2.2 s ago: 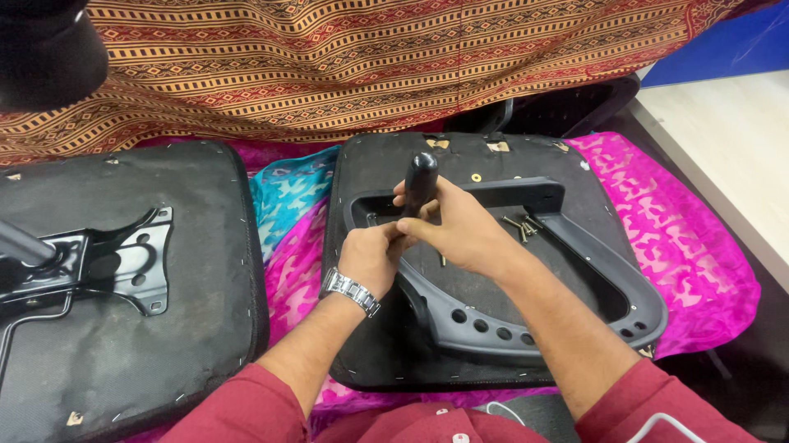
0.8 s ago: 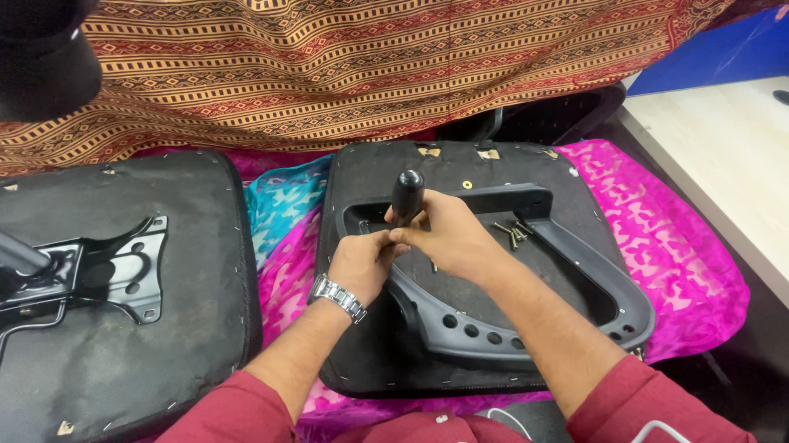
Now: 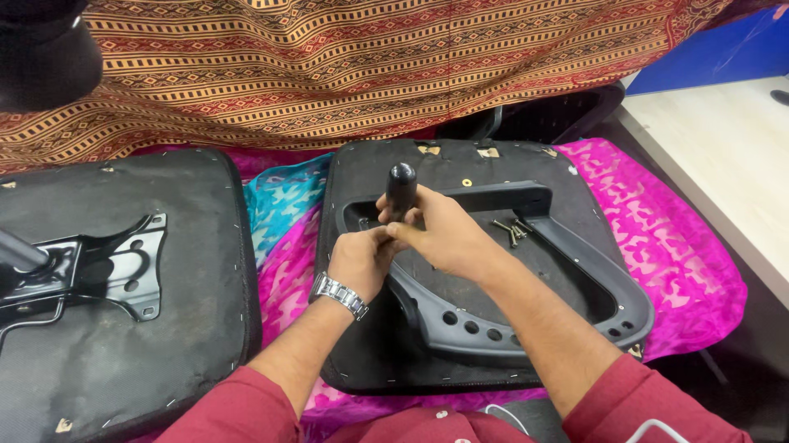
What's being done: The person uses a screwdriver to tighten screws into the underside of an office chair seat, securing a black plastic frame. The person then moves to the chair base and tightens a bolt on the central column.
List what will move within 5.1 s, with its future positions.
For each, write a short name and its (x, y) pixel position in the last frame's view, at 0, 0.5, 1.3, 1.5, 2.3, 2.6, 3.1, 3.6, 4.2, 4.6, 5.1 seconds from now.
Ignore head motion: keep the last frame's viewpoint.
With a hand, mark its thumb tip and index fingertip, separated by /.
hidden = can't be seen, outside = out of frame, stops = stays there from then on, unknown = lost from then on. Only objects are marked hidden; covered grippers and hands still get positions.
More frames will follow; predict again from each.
right hand: (386, 233)/(382, 211) (395, 232)/(396, 214) (391, 235)/(411, 219) (397, 229)/(390, 212) (381, 233)/(379, 199) (377, 235)/(389, 213) (382, 232)/(381, 205) (390, 228)/(386, 211) (381, 233)/(394, 213) (386, 230)/(400, 209) (391, 227)/(405, 206)

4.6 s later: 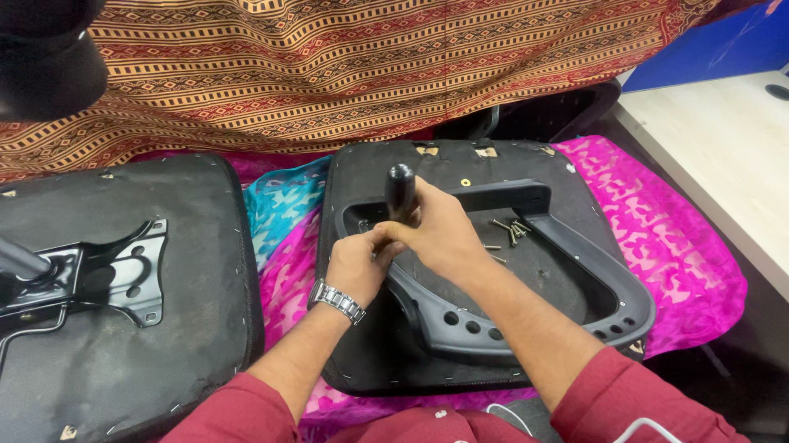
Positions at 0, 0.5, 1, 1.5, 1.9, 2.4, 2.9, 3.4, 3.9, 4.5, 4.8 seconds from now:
right hand: (386, 231)/(399, 210) (391, 228)/(405, 206) (384, 233)/(398, 214) (382, 237)/(392, 212) (384, 233)/(401, 213) (379, 235)/(387, 210) (388, 230)/(383, 203) (390, 230)/(387, 211) (390, 232)/(396, 211) (381, 226)/(401, 207) (386, 231)/(397, 213)

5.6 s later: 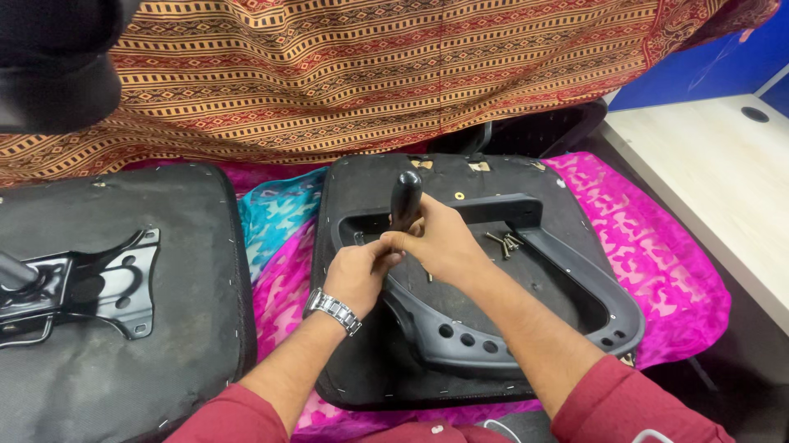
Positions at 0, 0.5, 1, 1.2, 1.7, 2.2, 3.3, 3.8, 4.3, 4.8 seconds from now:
right hand: (389, 243)/(400, 225) (377, 243)/(392, 224) (386, 241)/(382, 221) (382, 243)/(399, 226) (381, 243)/(378, 216) (386, 244)/(407, 230) (374, 240)/(395, 224) (372, 255)/(385, 230) (379, 248)/(381, 229) (373, 241)/(388, 217)

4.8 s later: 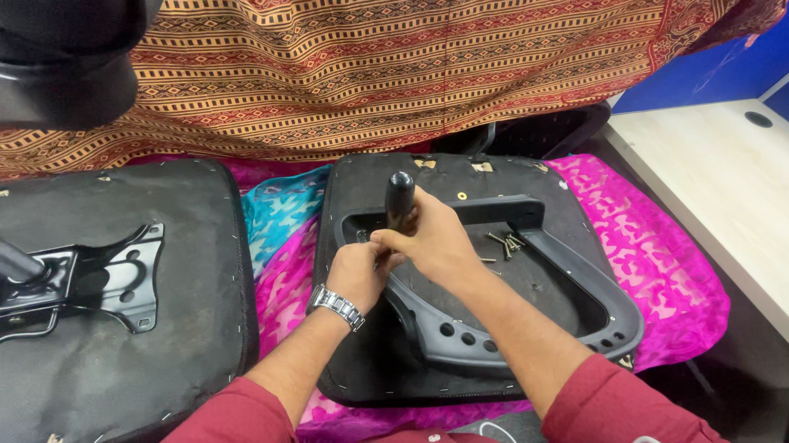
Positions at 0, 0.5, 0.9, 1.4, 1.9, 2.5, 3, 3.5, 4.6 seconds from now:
black-handled screwdriver: (398, 215) (402, 216) (402, 218) (411, 222) (417, 228) (413, 220) (424, 221) (429, 224) (514, 248)
left hand: (403, 254)/(399, 248) (401, 254)/(398, 250) (400, 252)/(402, 247) (401, 256)/(402, 247) (403, 258)/(403, 244) (401, 255)/(404, 243) (404, 257)/(403, 250) (399, 254)/(404, 247) (360, 250)/(348, 221)
right hand: (381, 238)/(396, 214) (384, 245)/(392, 215) (383, 249)/(388, 217) (396, 249)/(401, 231) (392, 252)/(419, 245) (399, 243)/(404, 224) (396, 237)/(418, 227) (398, 233)/(414, 238) (504, 265)/(501, 261)

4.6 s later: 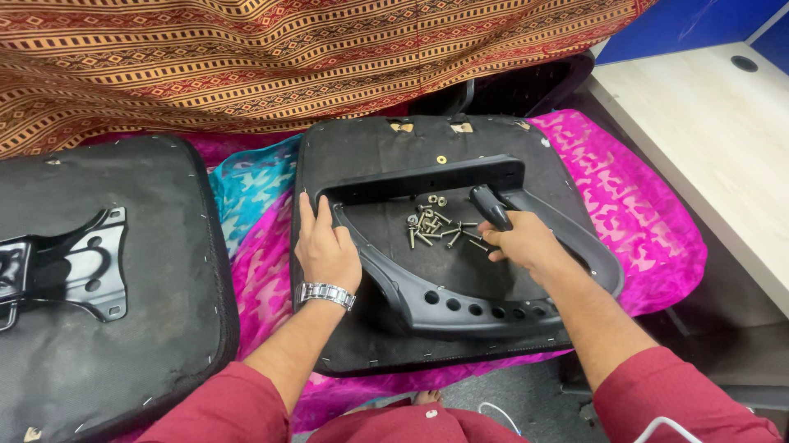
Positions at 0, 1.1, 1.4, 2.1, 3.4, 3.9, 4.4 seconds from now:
black-handled screwdriver: (497, 218) (438, 223) (426, 217) (408, 217) (359, 238) (360, 241) (351, 243)
black plastic armrest frame: (459, 175) (459, 175) (459, 175) (449, 179) (436, 198) stops
left hand: (337, 228)/(323, 198) (339, 231)/(334, 201) (341, 233)/(335, 202) (336, 245)/(311, 207) (324, 252)/(298, 236) (318, 237)/(324, 241) (318, 238)/(325, 249)
right hand: (487, 236)/(484, 232) (426, 231)/(432, 227) (420, 230)/(431, 225) (392, 234)/(397, 242) (340, 247)/(346, 256) (342, 254)/(341, 255) (336, 257)/(342, 260)

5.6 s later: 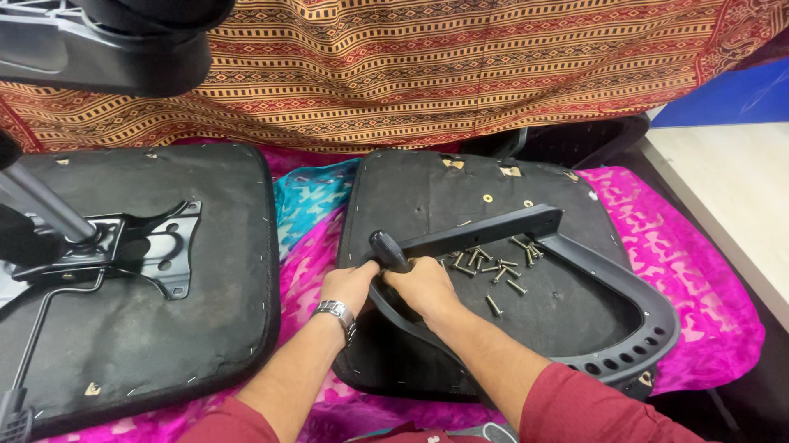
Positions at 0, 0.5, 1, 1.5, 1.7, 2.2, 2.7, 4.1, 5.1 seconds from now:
black-handled screwdriver: (396, 261) (407, 260) (456, 212) (439, 216) (435, 216) (442, 218) (448, 218) (453, 220) (457, 220)
left hand: (375, 266)/(370, 281) (378, 262)/(378, 274) (373, 232)/(378, 269) (376, 236)/(376, 269) (377, 237)/(371, 270) (377, 237)/(378, 268) (377, 237)/(380, 266) (379, 236)/(381, 265) (387, 262)/(383, 271)
right hand: (385, 275)/(394, 280) (392, 272)/(393, 272) (446, 200)/(438, 212) (421, 213)/(420, 214) (418, 213)/(415, 215) (429, 211)/(422, 214) (439, 207)/(431, 212) (442, 211)/(433, 213) (447, 212)/(439, 214)

